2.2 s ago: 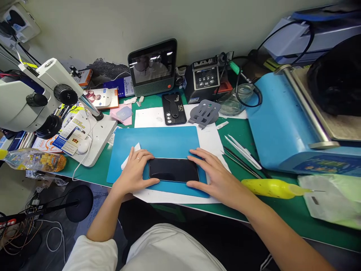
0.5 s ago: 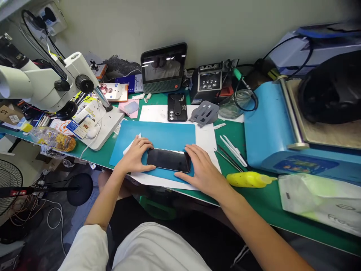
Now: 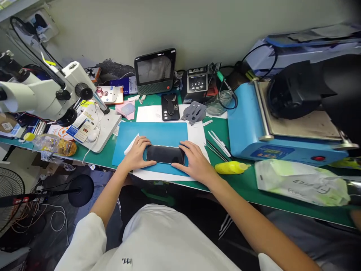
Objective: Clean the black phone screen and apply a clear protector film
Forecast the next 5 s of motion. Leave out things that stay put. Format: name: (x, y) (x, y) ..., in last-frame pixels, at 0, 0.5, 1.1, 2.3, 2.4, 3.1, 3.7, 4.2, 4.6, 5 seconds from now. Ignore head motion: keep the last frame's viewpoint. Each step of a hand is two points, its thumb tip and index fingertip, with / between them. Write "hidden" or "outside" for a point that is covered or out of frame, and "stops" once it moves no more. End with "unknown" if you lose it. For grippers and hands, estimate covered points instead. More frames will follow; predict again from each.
white cleaning cloth: (131, 144) (131, 144) (131, 144) (137, 144) (137, 144) (148, 148) (167, 153) (161, 155) (151, 155) (150, 159)
left hand: (157, 163)/(153, 146) (159, 158)/(155, 140) (157, 155)/(155, 139) (135, 145)/(134, 146) (134, 144)/(134, 147) (145, 151)/(149, 149) (168, 168)/(172, 158) (171, 172)/(165, 156) (162, 173)/(155, 156) (163, 178)/(154, 159)
right hand: (172, 162)/(175, 146) (173, 161)/(182, 138) (177, 164)/(187, 142) (174, 162)/(182, 142) stops

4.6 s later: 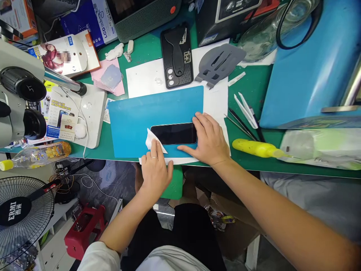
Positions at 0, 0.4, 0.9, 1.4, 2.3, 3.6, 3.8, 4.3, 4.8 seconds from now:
white cleaning cloth: (153, 141) (153, 145) (152, 144) (151, 135) (159, 137) (163, 130) (161, 134) (165, 126) (180, 122)
left hand: (169, 159)/(159, 142) (171, 163)/(158, 145) (165, 159)/(159, 140) (164, 154)/(157, 135) (169, 153)/(163, 135) (174, 148)/(168, 129) (174, 151)/(168, 132) (182, 144)/(174, 126) (190, 141)/(190, 122)
right hand: (177, 145)/(191, 116) (178, 144)/(191, 117) (178, 144)/(190, 117) (178, 143)/(190, 117) (177, 144)/(190, 117) (177, 145)/(191, 116) (178, 145)/(192, 116) (189, 141)/(195, 115) (200, 144)/(202, 111)

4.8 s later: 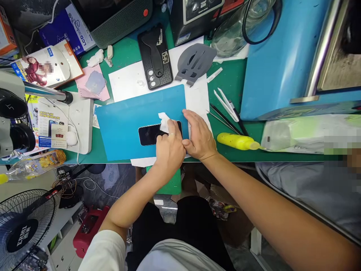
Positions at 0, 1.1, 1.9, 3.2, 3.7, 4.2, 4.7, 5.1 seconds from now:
white cleaning cloth: (165, 123) (138, 139) (154, 140) (168, 122) (137, 136) (139, 142) stops
left hand: (176, 140)/(176, 122) (142, 160)/(145, 140) (158, 165)/(161, 143) (170, 147)/(174, 125) (146, 156)/(144, 138) (147, 157)/(144, 143) (141, 141)/(143, 137) (144, 141)/(139, 128)
right hand: (183, 143)/(183, 111) (171, 145)/(177, 116) (180, 134)/(177, 120) (184, 128)/(182, 113) (183, 128)/(179, 116) stops

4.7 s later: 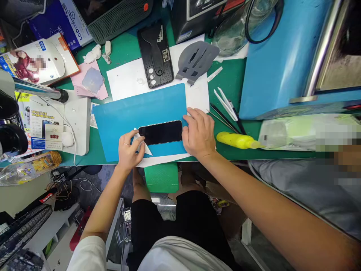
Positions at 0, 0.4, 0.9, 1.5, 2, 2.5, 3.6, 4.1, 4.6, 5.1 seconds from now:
white cleaning cloth: (141, 145) (141, 142) (140, 139) (139, 139) (140, 139) (139, 140) (139, 139) (141, 142) (139, 140) (142, 135)
left hand: (142, 141)/(143, 137) (144, 141)/(138, 127) (143, 137)/(138, 127) (143, 138)/(137, 127) (143, 137)/(137, 127) (140, 136)/(137, 128) (136, 135)/(133, 136) (135, 137)/(134, 143) (136, 137)/(136, 139) (146, 131)/(139, 127)
right hand: (183, 127)/(180, 116) (183, 126)/(181, 116) (173, 130)/(181, 113) (171, 131)/(180, 111) (172, 131)/(178, 113) (171, 132)/(178, 114) (173, 132)/(175, 113) (168, 128)/(172, 106) (170, 126)/(171, 106) (175, 125)/(173, 107)

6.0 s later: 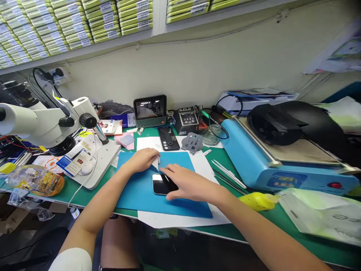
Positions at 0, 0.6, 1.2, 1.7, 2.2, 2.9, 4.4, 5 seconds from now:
left hand: (155, 156)/(159, 159) (163, 173)/(157, 164) (162, 190)/(160, 170) (162, 192)/(158, 172) stops
right hand: (167, 197)/(159, 174) (169, 185)/(160, 165) (166, 189)/(159, 172) (157, 197)/(157, 174) stops

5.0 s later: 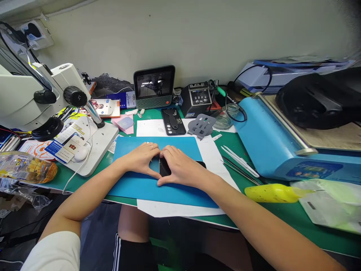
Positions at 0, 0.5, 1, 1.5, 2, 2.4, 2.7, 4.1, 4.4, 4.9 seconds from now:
white cleaning cloth: hidden hidden hidden hidden hidden hidden hidden (168, 164) (166, 166) (175, 165)
clear screen protector film: (170, 169) (170, 169) (170, 169) (171, 168) (172, 165) (178, 159) (182, 151) (182, 151) (180, 152) (182, 149)
left hand: (163, 181)/(158, 161) (164, 181)/(159, 161) (164, 181)/(158, 161) (163, 181)/(158, 161) (165, 180)/(162, 160) (168, 171)/(161, 161) (163, 149)/(157, 156) (164, 162)/(170, 162) (165, 168)/(165, 170) (170, 177)/(177, 175)
right hand: (155, 184)/(160, 163) (156, 184)/(161, 163) (157, 184)/(160, 162) (158, 184)/(161, 162) (159, 182)/(162, 161) (169, 166)/(171, 157) (182, 145)/(179, 140) (194, 149)/(188, 153) (193, 152)/(187, 157) (199, 148)/(191, 153)

